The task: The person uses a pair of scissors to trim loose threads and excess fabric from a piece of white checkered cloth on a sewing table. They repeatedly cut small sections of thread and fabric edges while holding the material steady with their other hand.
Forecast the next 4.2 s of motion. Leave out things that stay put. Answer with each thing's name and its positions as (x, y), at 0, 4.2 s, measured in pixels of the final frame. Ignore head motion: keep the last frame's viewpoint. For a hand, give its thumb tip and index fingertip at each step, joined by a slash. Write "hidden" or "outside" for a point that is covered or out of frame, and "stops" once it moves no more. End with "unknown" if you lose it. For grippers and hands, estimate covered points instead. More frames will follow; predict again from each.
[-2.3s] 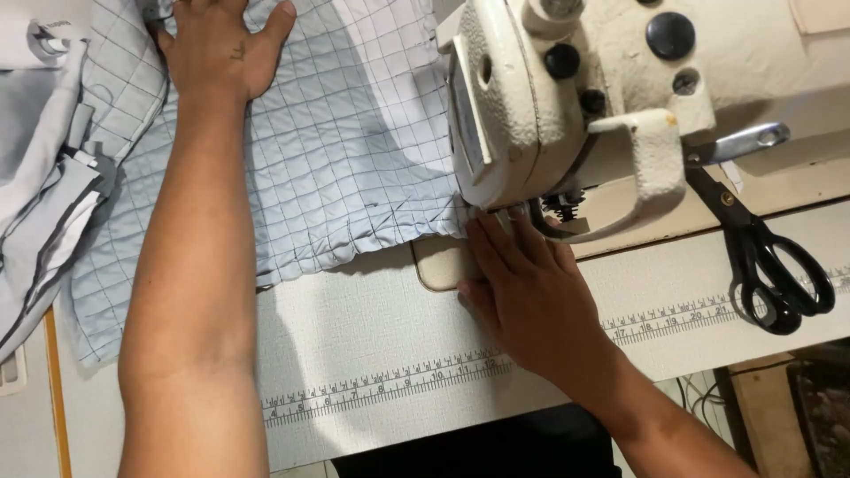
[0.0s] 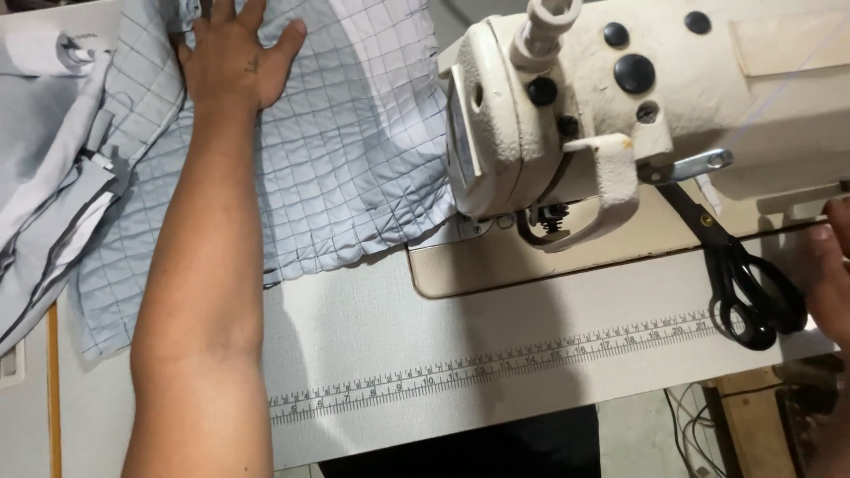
checkered quilted cloth: (299, 146) (283, 154)

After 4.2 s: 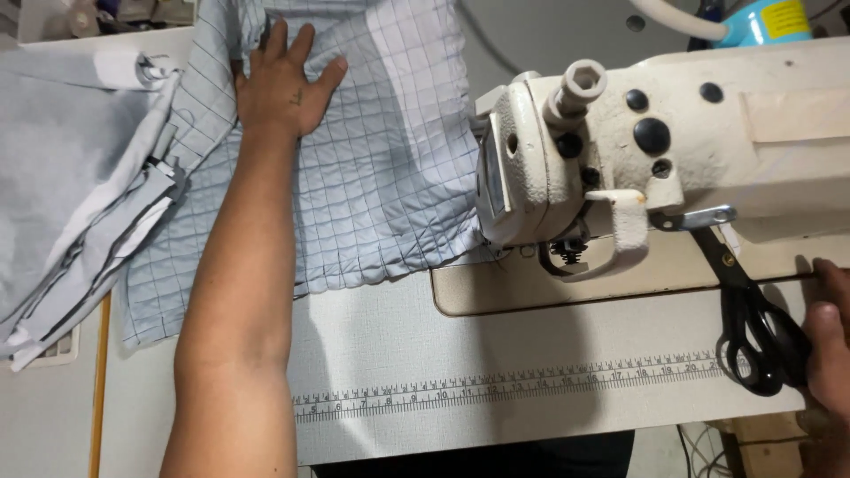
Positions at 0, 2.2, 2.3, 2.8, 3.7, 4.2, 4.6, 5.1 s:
black scissors: (740, 297) (740, 297) (753, 296) (723, 356) (369, 330) (371, 351) (360, 335) (358, 319)
checkered quilted cloth: (325, 166) (229, 133) (226, 129) (234, 151) (232, 139) (232, 142) stops
left hand: (346, 58)/(310, 25) (292, 177)/(261, 135) (289, 177)/(260, 138) (305, 190)/(275, 147) stops

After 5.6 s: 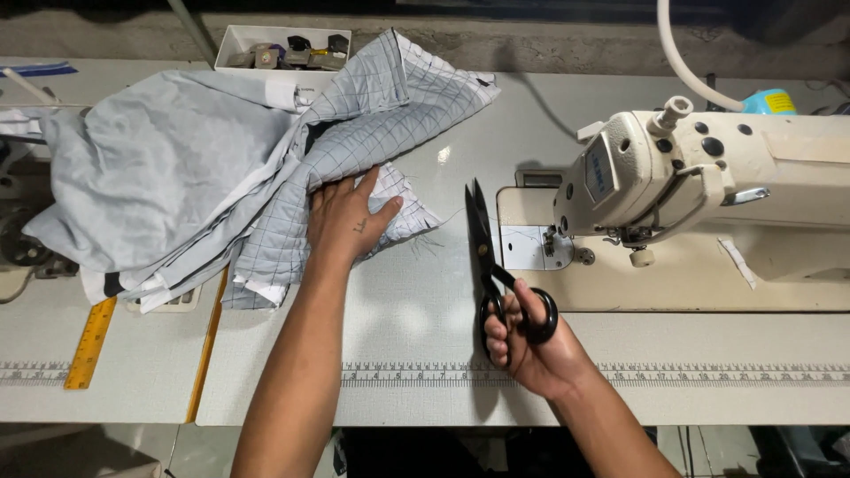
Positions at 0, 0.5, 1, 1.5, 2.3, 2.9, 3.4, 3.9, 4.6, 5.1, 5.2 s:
black scissors: (490, 274) (481, 304) (474, 295) (548, 339) (529, 443) (546, 452) (503, 416) (495, 419) (540, 440) (513, 433) (506, 439)
checkered quilted cloth: (352, 157) (349, 155) (349, 157) (352, 162) (356, 236) (349, 256) stops
left hand: (399, 199)/(375, 167) (398, 198)/(374, 166) (398, 199)/(374, 165) (401, 198)/(383, 176) (473, 299)/(462, 256) (459, 300)/(460, 296) (453, 290)/(454, 288) (447, 288)/(449, 291) (466, 309)/(464, 303) (422, 301)/(422, 305) (400, 311)/(401, 310)
right hand: (517, 283)/(494, 312) (516, 319)/(490, 349) (494, 308)/(484, 334) (583, 368)/(552, 390) outside outside (561, 443)/(514, 465) (549, 454)/outside outside/(567, 471) outside/(521, 477) outside

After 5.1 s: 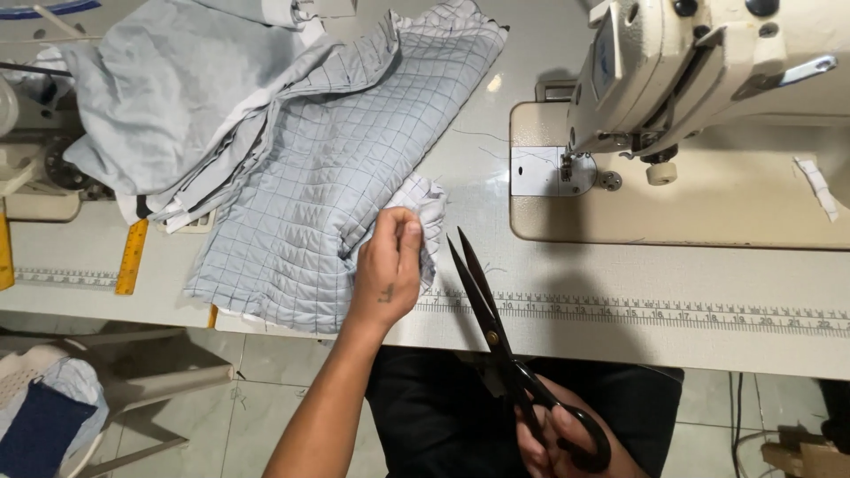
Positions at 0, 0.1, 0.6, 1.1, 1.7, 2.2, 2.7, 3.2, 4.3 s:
black scissors: (506, 360) (496, 364) (419, 366) (405, 358) (417, 353) (421, 352) (425, 358) (435, 369) (424, 371)
left hand: (413, 225)/(417, 229) (387, 232)/(394, 233) (275, 254)/(283, 251) (286, 256)/(289, 243) (319, 268)/(323, 250) (322, 271)/(327, 261) (332, 273)/(338, 259) (329, 272)/(335, 274) (333, 276)/(339, 275)
right hand: (555, 407)/(510, 401) (545, 407)/(509, 417) (464, 410)/(456, 419) (448, 394)/(436, 404) (459, 387)/(444, 403) (461, 384)/(444, 397) (468, 387)/(447, 401) (479, 402)/(472, 428) (468, 409)/(459, 423)

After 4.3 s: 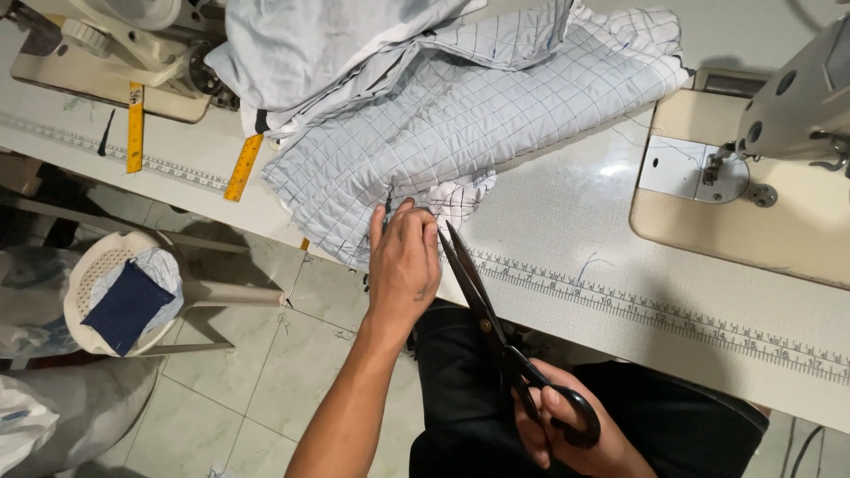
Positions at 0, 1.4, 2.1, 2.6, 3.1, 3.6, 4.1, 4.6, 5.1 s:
black scissors: (499, 344) (502, 336) (504, 342) (502, 341) (492, 336) (496, 323) (502, 325) (495, 328) (488, 322)
left hand: (427, 228)/(431, 229) (451, 213)/(447, 210) (443, 218)/(436, 203) (417, 211)/(421, 210) (418, 212)/(423, 213) (417, 213)/(421, 213) (442, 217)/(438, 194) (429, 211)/(430, 210) (424, 212)/(425, 215)
right hand: (543, 393)/(522, 404) (537, 387)/(525, 397) (541, 391)/(527, 402) (539, 392)/(523, 399) (531, 386)/(515, 391) (530, 372)/(519, 375) (540, 371)/(518, 379) (535, 374)/(522, 383) (518, 370)/(509, 371)

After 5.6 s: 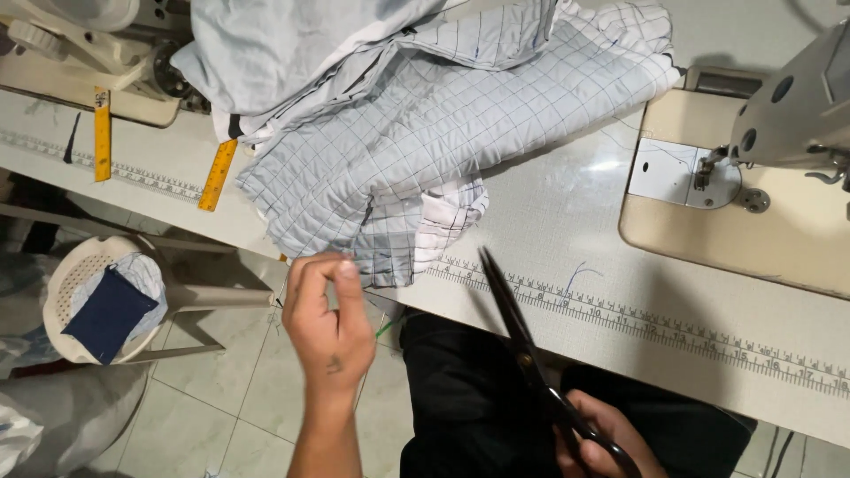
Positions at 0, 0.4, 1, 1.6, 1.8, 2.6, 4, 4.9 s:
black scissors: (537, 378) (561, 364) (569, 386) (595, 379) (582, 363) (562, 351) (547, 330) (535, 328)
checkered quilted cloth: (436, 133) (436, 138) (439, 146) (428, 156) (429, 156) (413, 165) (398, 167) (399, 172)
left hand: (343, 266)/(354, 274) (473, 223)/(464, 197) (501, 275)/(485, 235) (505, 225)/(509, 226) (508, 219)/(513, 217) (462, 210)/(475, 194) (458, 217)/(469, 199) (484, 229)/(464, 161)
right hand: (584, 445)/(565, 438) (598, 423)/(578, 427) (593, 461)/(585, 448) (588, 459)/(620, 423) (570, 440)/(610, 415) (549, 416)/(572, 412) (537, 379)/(567, 387) (512, 370)/(553, 382)

